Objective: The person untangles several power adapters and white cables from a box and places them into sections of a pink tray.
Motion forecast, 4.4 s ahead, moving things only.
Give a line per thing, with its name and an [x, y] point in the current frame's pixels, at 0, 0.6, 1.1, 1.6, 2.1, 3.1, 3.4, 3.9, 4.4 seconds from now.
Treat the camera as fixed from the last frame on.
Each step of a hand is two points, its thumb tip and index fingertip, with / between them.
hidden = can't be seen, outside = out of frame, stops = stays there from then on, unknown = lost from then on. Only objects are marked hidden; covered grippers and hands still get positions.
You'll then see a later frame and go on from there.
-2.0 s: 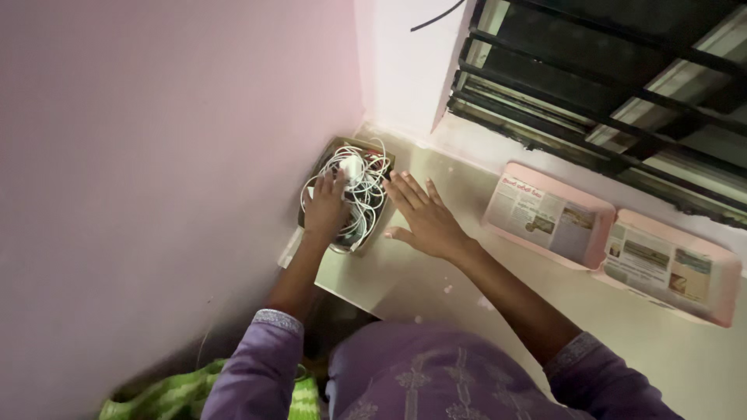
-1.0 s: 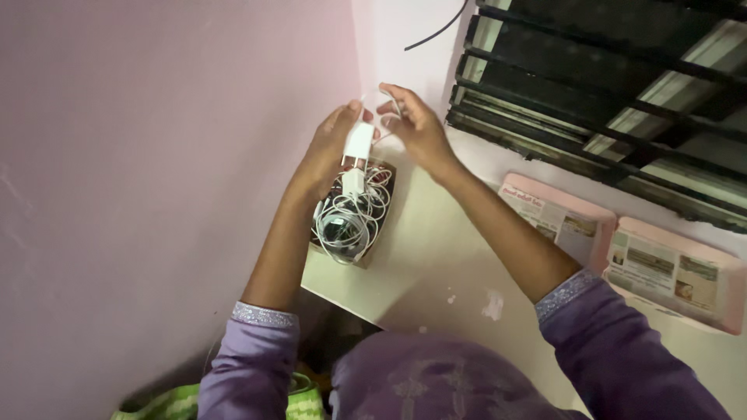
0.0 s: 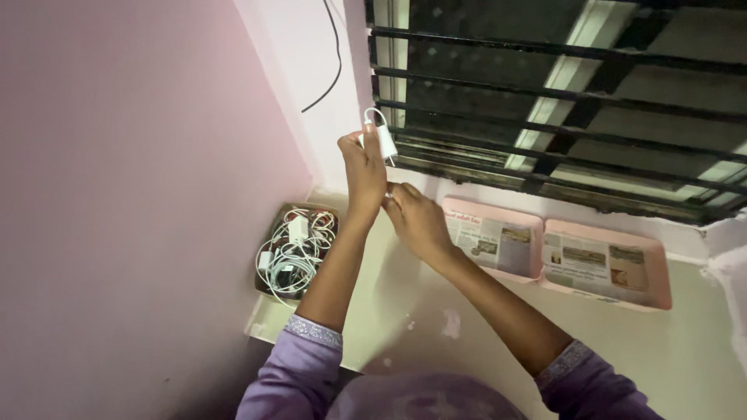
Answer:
small white charger with cable: [383, 140] [414, 200] [407, 171] [412, 184] [425, 215] [435, 221] [421, 174] [442, 237] [432, 193]
left hand: [369, 131]/[366, 140] [405, 179]/[412, 178] [382, 159]/[387, 162] [393, 165]/[392, 170] [405, 187]/[415, 195] [418, 193]/[424, 202] [400, 160]/[399, 166] [438, 213]/[437, 214] [410, 179]/[414, 181]
right hand: [386, 203]/[386, 191] [425, 178]/[421, 172] [421, 192]/[418, 175] [423, 202]/[422, 193] [452, 181]/[439, 181] [460, 186]/[451, 185] [423, 235]/[417, 223] [481, 186]/[468, 188] [437, 235]/[435, 213]

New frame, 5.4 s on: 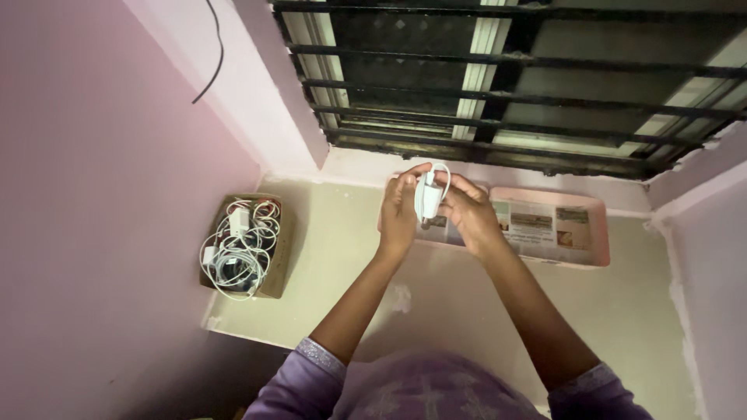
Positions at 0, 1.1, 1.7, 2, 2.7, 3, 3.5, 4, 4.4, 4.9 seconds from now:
small white charger with cable: [430, 199] [493, 201] [473, 212] [479, 211] [482, 206] [474, 219] [477, 224] stops
left hand: [410, 178]/[426, 169] [492, 198]/[491, 182] [475, 210]/[470, 202] [483, 209]/[482, 205] [475, 214]/[482, 204] [476, 236]/[471, 220] [485, 273]/[481, 231] [477, 275]/[470, 250] stops
right hand: [442, 187]/[434, 178] [497, 202]/[492, 198] [511, 206]/[512, 197] [500, 215]/[500, 206] [484, 216]/[480, 203] [475, 229]/[479, 211] [475, 235]/[481, 218] [475, 260]/[484, 222] [477, 246]/[480, 219] [480, 244]/[479, 222]

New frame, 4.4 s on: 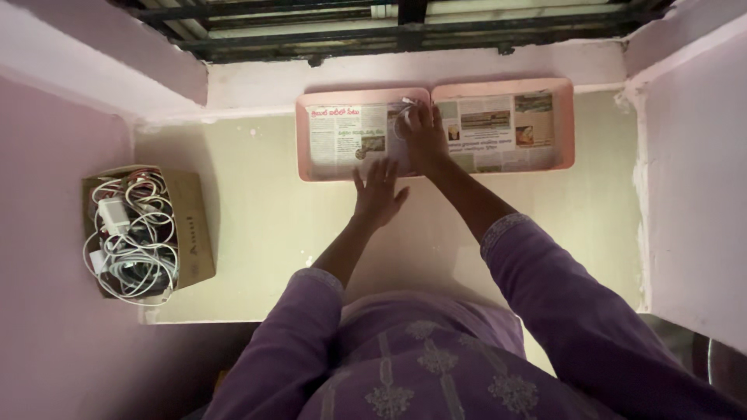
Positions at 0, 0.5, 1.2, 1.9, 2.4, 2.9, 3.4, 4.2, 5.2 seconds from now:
left hand: [407, 189]/[393, 160] [405, 188]/[391, 159] [401, 172]/[385, 142] [399, 128]/[402, 118] [397, 125]/[398, 97] [400, 143]/[396, 112] [400, 140]/[399, 113] [401, 123]/[391, 103] [408, 158]/[391, 110]
right hand: [405, 144]/[402, 112] [407, 142]/[402, 115] [406, 131]/[406, 104] [404, 133]/[412, 100] [401, 132]/[408, 100] [397, 140]/[407, 105] [414, 112]/[411, 101] [402, 115]/[400, 101] [402, 130]/[404, 99]

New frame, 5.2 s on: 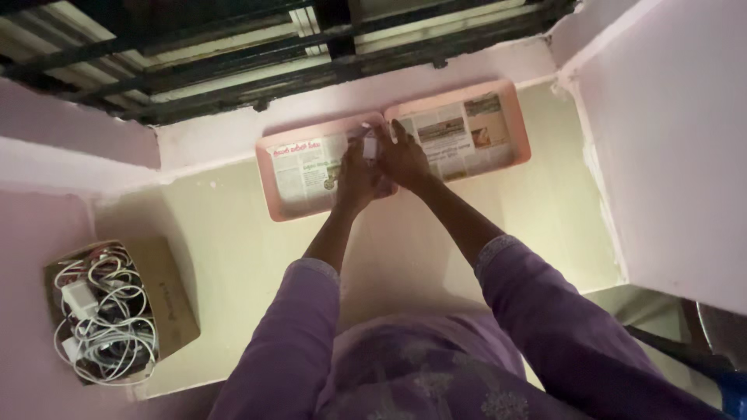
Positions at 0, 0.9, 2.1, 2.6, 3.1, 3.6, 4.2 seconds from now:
small white charger with cable: [369, 146] [377, 148] [377, 148] [377, 148] [370, 136] [362, 125] [368, 129]
left hand: [389, 181]/[365, 136] [378, 224]/[364, 193] [373, 223]/[358, 195] [386, 213]/[368, 183] [362, 216]/[345, 184] [356, 219]/[340, 187] [354, 223]/[339, 191]
right hand: [379, 152]/[376, 122] [404, 220]/[415, 179] [676, 266]/[705, 238] [658, 235]/[685, 201] [340, 175]/[345, 135] [354, 160]/[351, 132] [366, 174]/[367, 137]

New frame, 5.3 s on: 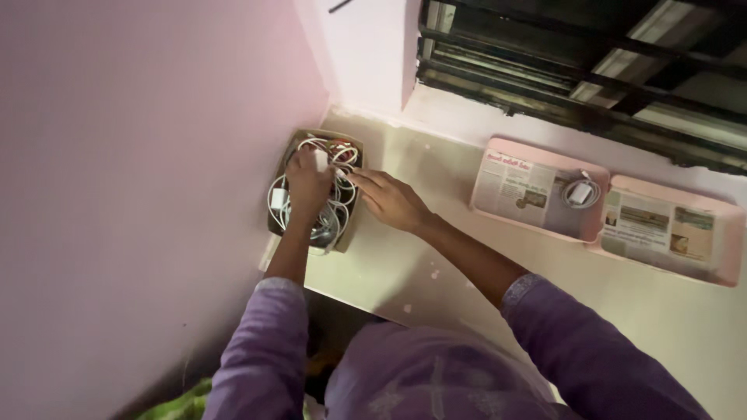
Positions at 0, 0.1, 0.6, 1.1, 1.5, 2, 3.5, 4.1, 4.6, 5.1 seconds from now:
large white power adapter with cable: [320, 161] [319, 158] [297, 119] [273, 0] [384, 61] [420, 193] [454, 169] [468, 236] [470, 176] [467, 240]
left hand: [330, 164]/[307, 144] [333, 164]/[311, 141] [298, 125]/[280, 91] outside [370, 27]/[369, 2] [429, 173]/[416, 173] [432, 150]/[428, 163] [481, 208]/[466, 220] [451, 155]/[440, 174] [479, 209]/[484, 218]
right hand: [365, 199]/[352, 175] [362, 194]/[349, 172] [326, 187]/[330, 150] [340, 166]/[335, 165] [458, 176]/[404, 157] [448, 145]/[446, 151] [453, 237]/[445, 226] [496, 209]/[494, 214] [472, 237]/[461, 228] [507, 226]/[493, 228]

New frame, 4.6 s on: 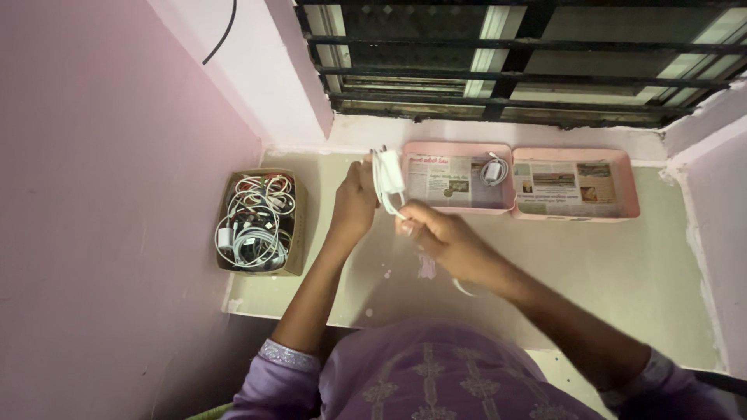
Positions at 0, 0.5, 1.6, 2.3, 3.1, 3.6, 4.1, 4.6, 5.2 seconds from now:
large white power adapter with cable: [389, 174] [407, 232] [434, 221] [469, 172] [466, 173] [469, 174] [468, 171] [465, 170] [473, 173]
left hand: [373, 161]/[373, 181] [404, 199]/[416, 208] [427, 199]/[428, 207] [463, 169]/[454, 171] [465, 179]/[457, 181] [463, 194]/[459, 177] [464, 175]/[459, 177] [470, 170]/[458, 181] [473, 172]/[461, 187]
right hand: [404, 226]/[396, 222] [445, 211]/[436, 217] [425, 238]/[415, 231] [479, 171]/[469, 174] [475, 175]/[475, 168] [482, 177]/[482, 157] [496, 181]/[494, 175] [479, 188]/[479, 185] [478, 182]/[478, 176]

